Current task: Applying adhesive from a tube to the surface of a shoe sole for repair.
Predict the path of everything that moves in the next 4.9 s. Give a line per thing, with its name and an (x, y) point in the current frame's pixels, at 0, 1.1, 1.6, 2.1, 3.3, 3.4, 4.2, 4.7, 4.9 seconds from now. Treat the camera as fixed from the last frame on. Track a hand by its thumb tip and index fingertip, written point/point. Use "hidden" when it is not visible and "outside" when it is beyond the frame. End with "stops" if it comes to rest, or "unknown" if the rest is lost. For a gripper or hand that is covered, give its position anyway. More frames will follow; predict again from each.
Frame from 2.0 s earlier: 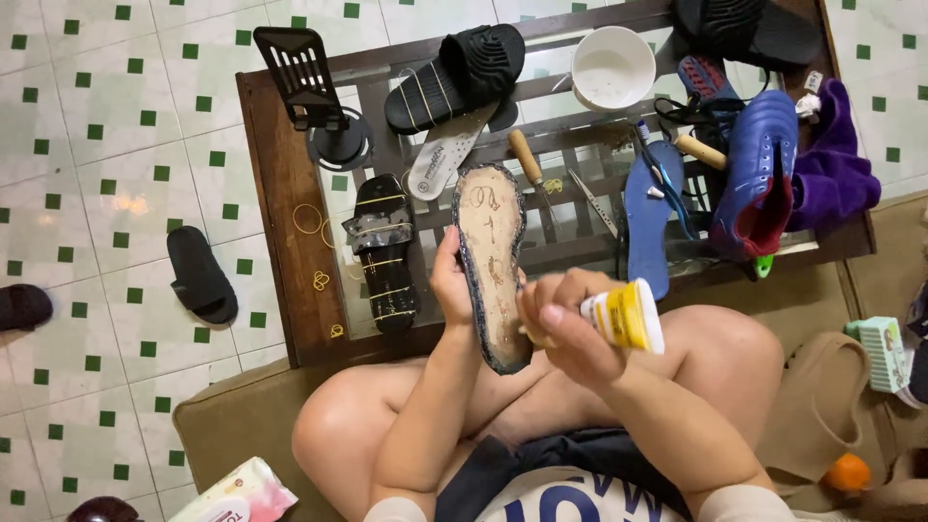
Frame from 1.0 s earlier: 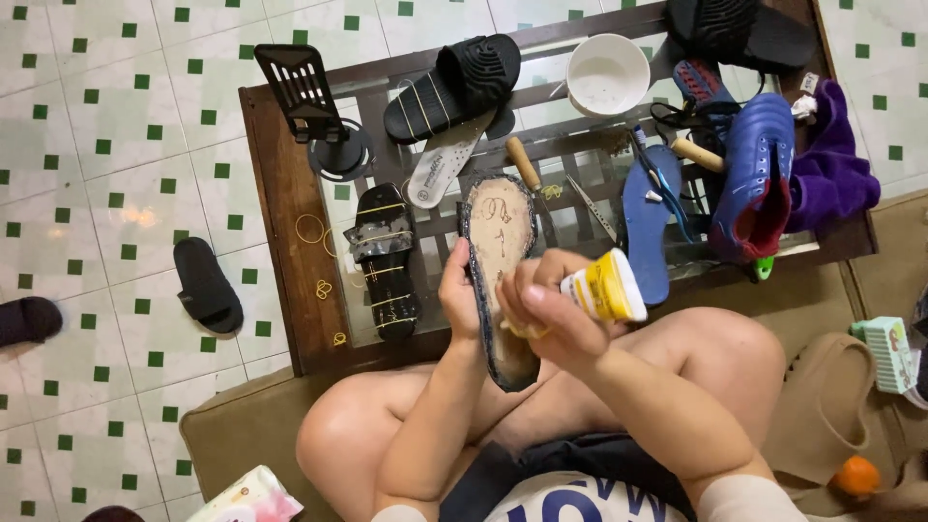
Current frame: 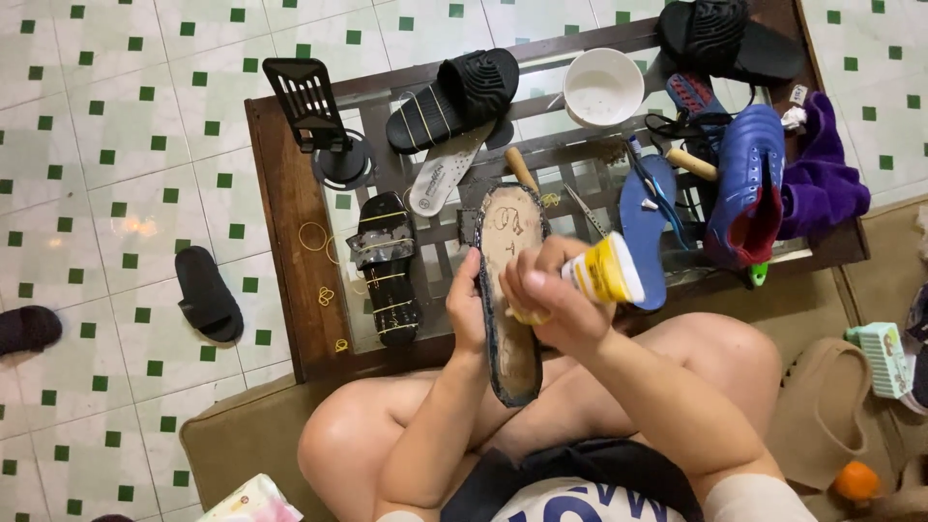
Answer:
tan and black insole: (509, 294) (517, 304) (512, 306) (511, 310) (499, 299) (497, 296) (483, 284) (475, 282) (476, 280)
yellow and white glue tube: (590, 276) (608, 258) (649, 212) (629, 215) (635, 232) (646, 242) (628, 328) (624, 337) (626, 347)
left hand: (466, 257)/(489, 254) (499, 255)/(510, 239) (470, 252)/(528, 285) (476, 258)/(522, 278) (456, 253)/(502, 255) (453, 249)/(497, 250) (431, 242)/(478, 255) (428, 243)/(464, 247) (430, 243)/(464, 247)
right hand: (530, 274)/(553, 293) (548, 251)/(572, 270) (595, 206)/(618, 227) (567, 206)/(596, 230) (591, 227)/(611, 244) (604, 239)/(620, 256) (602, 335)/(602, 338) (594, 344)/(594, 346) (588, 353)/(594, 356)

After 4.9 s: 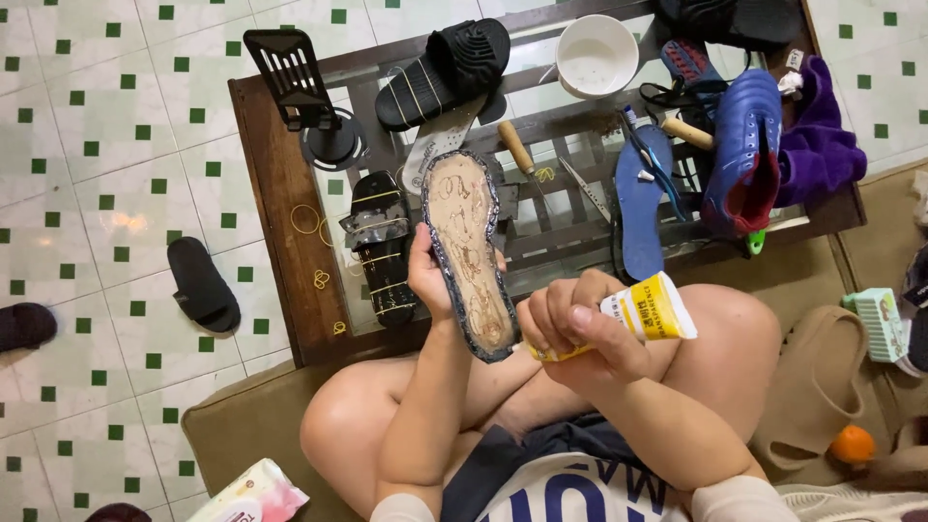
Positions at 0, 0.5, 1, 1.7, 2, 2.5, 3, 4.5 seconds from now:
yellow and white glue tube: (624, 315) (616, 330) (611, 337) (627, 333) (629, 333) (607, 344) (596, 342) (612, 310)
left hand: (420, 220)/(455, 223) (407, 221)/(448, 225) (403, 225)/(441, 226) (401, 224)/(433, 227) (403, 225)/(433, 225) (403, 224)/(434, 225) (404, 223)/(433, 222) (408, 228)/(447, 238)
right hand: (584, 322)/(591, 325) (575, 338)/(580, 339) (565, 337)/(578, 345) (581, 330)/(594, 341) (585, 334)/(597, 341) (558, 346)/(569, 351) (543, 341)/(559, 353) (554, 307)/(576, 323)

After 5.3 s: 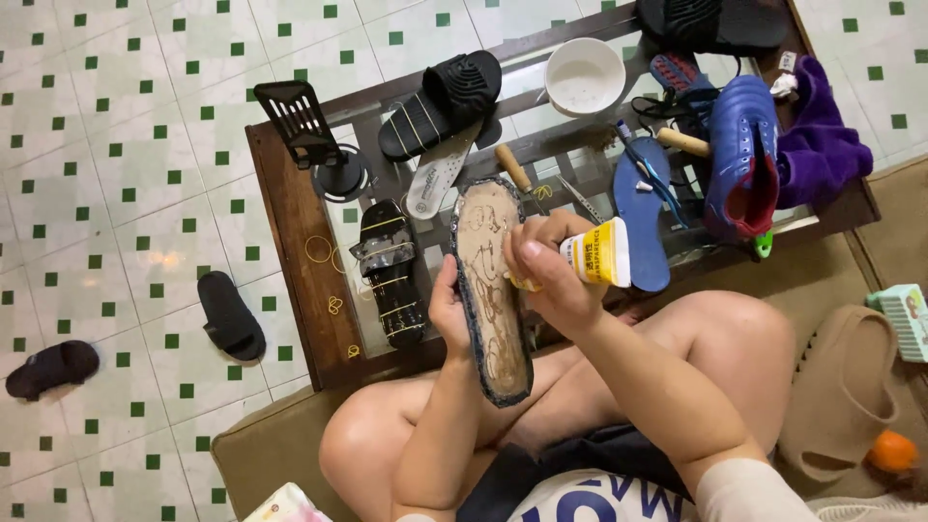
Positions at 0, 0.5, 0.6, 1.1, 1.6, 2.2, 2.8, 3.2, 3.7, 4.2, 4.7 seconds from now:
tan and black insole: (492, 291) (495, 300) (500, 302) (508, 309) (503, 306) (552, 295) (587, 267) stops
yellow and white glue tube: (580, 257) (591, 233) (578, 230) (573, 227) (648, 172) (662, 183) (627, 195) (666, 194) (858, 208) (855, 231) (851, 229)
purple cloth: (821, 145) (821, 145) (821, 145) (821, 145) (821, 145) (821, 145) (821, 145) (821, 145) (821, 145) (821, 150) (848, 177)
left hand: (447, 263)/(481, 246) (460, 270)/(496, 249) (468, 273)/(495, 245) (483, 278)/(490, 244) (448, 261)/(501, 278) (515, 265)/(528, 253) (509, 265)/(483, 244) (563, 236)/(573, 259) (773, 203)/(758, 206) (802, 176)/(787, 179) (831, 204)/(817, 181)
right hand: (525, 244)/(551, 266) (537, 222)/(560, 245) (522, 229)/(547, 248) (514, 220)/(535, 242) (646, 143)/(646, 173) (699, 154)/(658, 179) (656, 167)/(624, 192) (697, 165)/(666, 192) (903, 199)/(862, 225) (905, 217)/(857, 227) (878, 206)/(840, 208)

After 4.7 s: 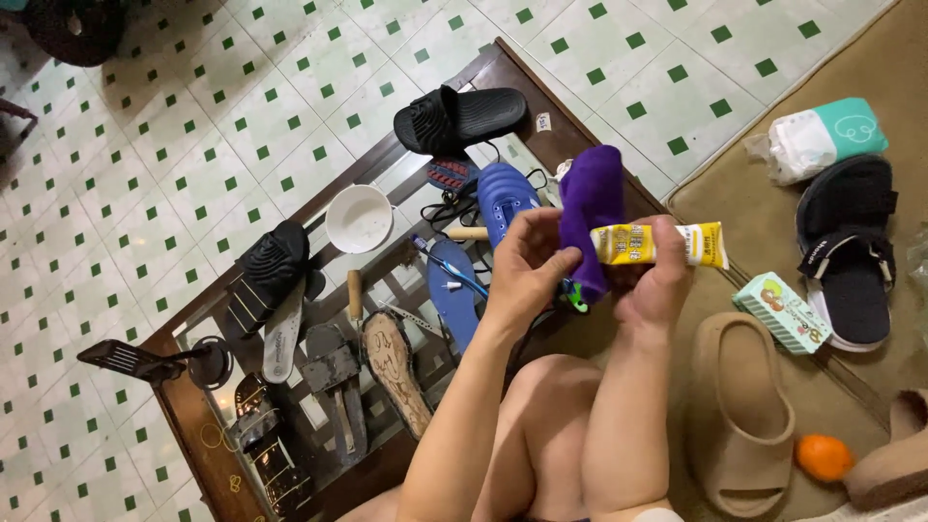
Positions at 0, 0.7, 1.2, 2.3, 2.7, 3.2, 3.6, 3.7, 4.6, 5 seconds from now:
yellow and white glue tube: (655, 244) (722, 272) (676, 253) (635, 248) (623, 253) (628, 234) (623, 237) (621, 241) (718, 249) (711, 246)
purple cloth: (590, 215) (541, 264) (559, 262) (551, 275) (555, 335) (550, 309) (549, 302) (550, 302) (536, 301) (568, 219)
left hand: (582, 249)/(570, 224) (513, 254)/(521, 250) (538, 269)/(538, 237) (544, 295)/(546, 295) (540, 305)/(539, 309) (539, 321)/(534, 324) (534, 300)/(539, 293) (542, 303)/(544, 292) (544, 299)/(544, 300) (551, 205)/(537, 185)
right hand: (665, 216)/(643, 222) (667, 239)/(660, 237) (632, 241)/(625, 243) (571, 258)/(573, 258) (557, 272)/(563, 272) (585, 240)/(580, 251) (581, 246)/(572, 257) (575, 248)/(566, 254) (675, 231)/(672, 235) (682, 226)/(673, 229)

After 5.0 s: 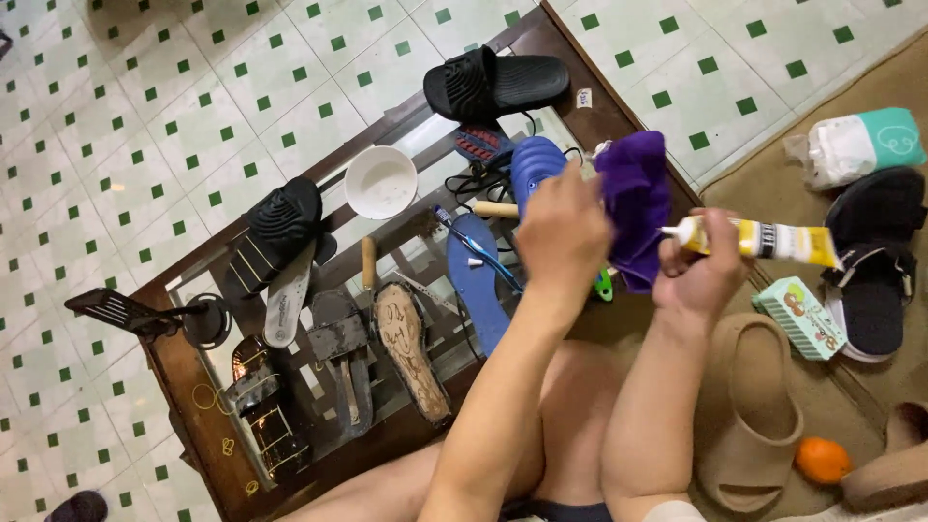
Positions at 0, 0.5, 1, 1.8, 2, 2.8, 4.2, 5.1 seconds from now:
yellow and white glue tube: (751, 239) (658, 235) (558, 242) (522, 256) (527, 256) (526, 259) (531, 264) (465, 276)
small white glue cap: hidden hidden (451, 274) (498, 295) (499, 293) (493, 295) (456, 307) (466, 327)
left hand: (586, 185)/(570, 163) (473, 267)/(475, 258) (454, 265)/(457, 263) (509, 288)/(498, 287) (512, 287)/(499, 286) (509, 285)/(495, 285) (470, 282)/(482, 292) (378, 339)/(361, 343)
right hand: (722, 216)/(710, 219) (622, 220)/(609, 220) (555, 226)/(541, 231) (531, 240)/(519, 247) (532, 238)/(521, 246) (528, 241)/(517, 249) (516, 239)/(511, 245) (469, 269)/(506, 266)

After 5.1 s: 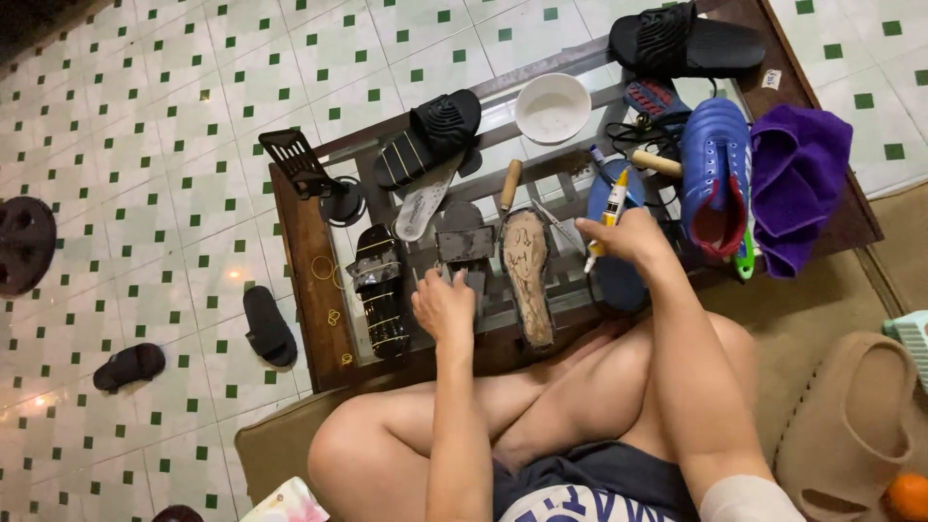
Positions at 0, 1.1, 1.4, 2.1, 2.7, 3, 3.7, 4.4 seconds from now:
tan and black insole: (528, 277) (528, 277) (519, 286) (523, 282) (528, 317) (504, 373) (453, 409) (435, 400)
worn gray-black slide sandal: (464, 257) (444, 289) (470, 286) (476, 291) (407, 333) (374, 352) (337, 361) (345, 373)
left hand: (464, 273)/(443, 273) (449, 285)/(472, 270) (472, 281)/(497, 272) (481, 286)/(510, 277) (423, 327)/(458, 270) (361, 331)/(439, 279) (357, 349)/(410, 279) (367, 356)/(424, 276)
right hand: (578, 227)/(606, 238) (557, 264)/(562, 280) (551, 264)/(552, 280) (547, 258)/(545, 255) (596, 293)/(550, 278) (555, 366)/(544, 321) (520, 409)/(511, 366) (501, 399)/(496, 358)

